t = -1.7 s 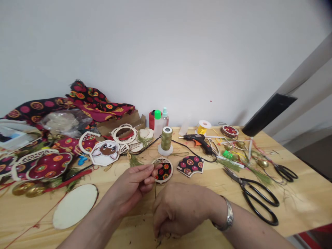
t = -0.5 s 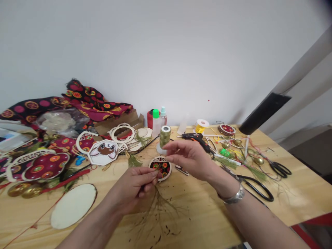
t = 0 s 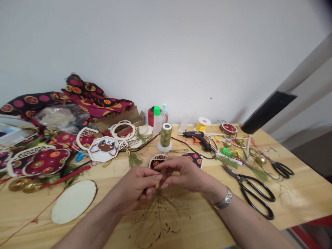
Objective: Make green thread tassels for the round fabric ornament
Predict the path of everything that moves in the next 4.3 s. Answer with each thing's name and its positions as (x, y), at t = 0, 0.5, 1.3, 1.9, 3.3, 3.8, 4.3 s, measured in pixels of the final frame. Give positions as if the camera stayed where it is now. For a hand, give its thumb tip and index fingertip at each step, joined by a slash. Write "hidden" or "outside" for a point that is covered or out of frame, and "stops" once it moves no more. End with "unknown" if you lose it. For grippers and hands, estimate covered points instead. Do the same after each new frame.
green thread bundle: (158, 201) (159, 201) (160, 196) (158, 195) (153, 191) stops
large black scissors: (249, 187) (249, 187) (249, 187) (249, 187) (244, 184) (244, 185) (188, 209)
left hand: (165, 175)/(161, 188) (165, 178)/(163, 188) (164, 170)/(164, 179) (162, 167)/(159, 180) (158, 163)/(158, 166) stops
right hand: (161, 187)/(154, 172) (163, 173)/(161, 178) (164, 165)/(162, 162) (168, 167)/(169, 170) (248, 187)/(243, 180) (246, 190)/(242, 179) (189, 206)/(178, 223)

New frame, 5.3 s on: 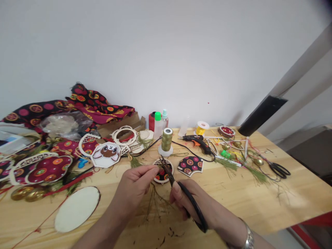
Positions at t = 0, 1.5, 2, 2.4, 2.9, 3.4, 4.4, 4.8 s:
green thread bundle: (155, 193) (149, 186) (146, 183) (146, 187) (146, 188) (147, 187) (151, 188) (150, 187)
large black scissors: (183, 193) (209, 224) (230, 184) (228, 180) stops
left hand: (159, 167)/(163, 170) (147, 158)/(149, 159) (145, 163)/(148, 159) (146, 160)/(150, 161) (144, 156)/(148, 157) (148, 158)/(151, 161) (159, 164)/(161, 173) (156, 162)/(155, 174)
right hand: (172, 184)/(171, 204) (222, 235)/(218, 227) (235, 186)/(235, 186) (187, 196)/(182, 199) (185, 193)/(188, 202) unknown

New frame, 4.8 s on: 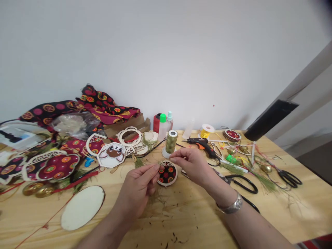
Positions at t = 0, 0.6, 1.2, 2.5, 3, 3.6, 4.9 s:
green thread bundle: (155, 190) (157, 192) (155, 192) (154, 196) (157, 183) (158, 187) (155, 193)
left hand: (161, 164)/(160, 177) (160, 164)/(161, 176) (161, 164)/(163, 173) (165, 168)/(164, 180) (163, 167)/(167, 172) (167, 170)/(168, 174) (163, 167)/(164, 170)
right hand: (170, 158)/(168, 161) (163, 162)/(165, 165) (162, 171)/(160, 174) (161, 171)/(159, 167) (163, 162)/(166, 168) (163, 162)/(166, 168) (160, 168)/(159, 172)

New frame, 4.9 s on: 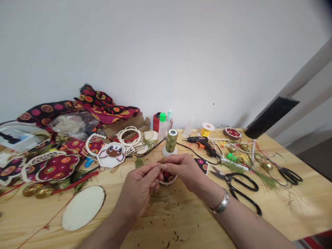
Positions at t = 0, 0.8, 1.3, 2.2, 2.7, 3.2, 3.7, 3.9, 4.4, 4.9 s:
green thread bundle: (156, 192) (157, 192) (157, 186) (170, 163) (176, 156) (162, 180) (164, 200) (165, 203) (162, 211) (158, 217)
left hand: (163, 166)/(165, 169) (164, 166)/(166, 170) (164, 166)/(165, 168) (168, 169)/(172, 167) (155, 164)/(151, 155) (164, 168)/(169, 172) (167, 173)/(169, 174) (169, 176)/(171, 176) (166, 173)/(166, 175) (166, 172)/(167, 177)
right hand: (161, 167)/(160, 171) (163, 161)/(166, 164) (170, 150)/(165, 158) (177, 148)/(179, 151) (178, 141)/(180, 144) (166, 179)/(161, 187) (167, 211)/(164, 222) (165, 220)/(165, 231) outside outside

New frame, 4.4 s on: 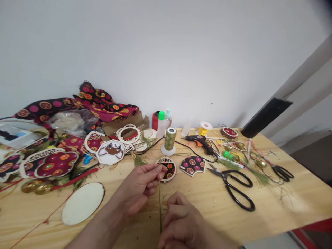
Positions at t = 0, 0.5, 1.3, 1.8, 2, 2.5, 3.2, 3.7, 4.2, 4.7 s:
green thread bundle: (160, 205) (156, 211) (155, 211) (140, 186) (139, 186) (138, 183) (152, 192) (158, 189) (158, 194) (161, 191)
left hand: (165, 169)/(165, 171) (164, 168)/(165, 173) (161, 199)/(162, 210) (141, 159)/(139, 164) (140, 157)/(137, 163) (139, 156)/(137, 162) (158, 163)/(160, 168) (165, 166)/(167, 178) (163, 167)/(157, 184) (166, 163)/(167, 169)
right hand: outside outside (164, 198)/(162, 203) (173, 164)/(172, 164) (166, 171)/(164, 173) (179, 208)/(179, 215) (181, 186)/(177, 198) (160, 169)/(156, 168) (160, 164)/(164, 170) (179, 151)/(174, 161)

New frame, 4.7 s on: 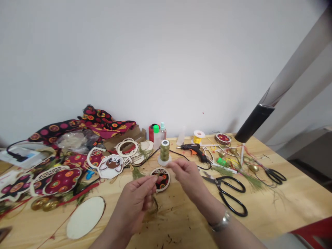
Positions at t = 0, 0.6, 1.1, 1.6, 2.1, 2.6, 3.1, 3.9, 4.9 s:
green thread bundle: (155, 201) (155, 202) (154, 203) (149, 207) (155, 209) (154, 209) (151, 204) (146, 203) (153, 205)
large black scissors: (225, 190) (222, 188) (228, 195) (186, 211) (185, 208) (183, 206) (185, 210) (230, 198) (233, 191)
left hand: (159, 175)/(160, 180) (160, 178)/(160, 180) (158, 179)/(158, 179) (151, 181)/(153, 181) (160, 187)/(163, 185) (160, 187)/(163, 185) (151, 182)/(153, 181) (145, 180)/(146, 178) (155, 186)/(158, 184)
right hand: (170, 163)/(168, 172) (226, 190)/(222, 180) (228, 199)/(223, 189) (177, 218)/(178, 221) (173, 212)/(177, 217) (171, 219)/(180, 221) (177, 231)/(190, 227) (239, 195)/(234, 198) (183, 189)/(184, 196)

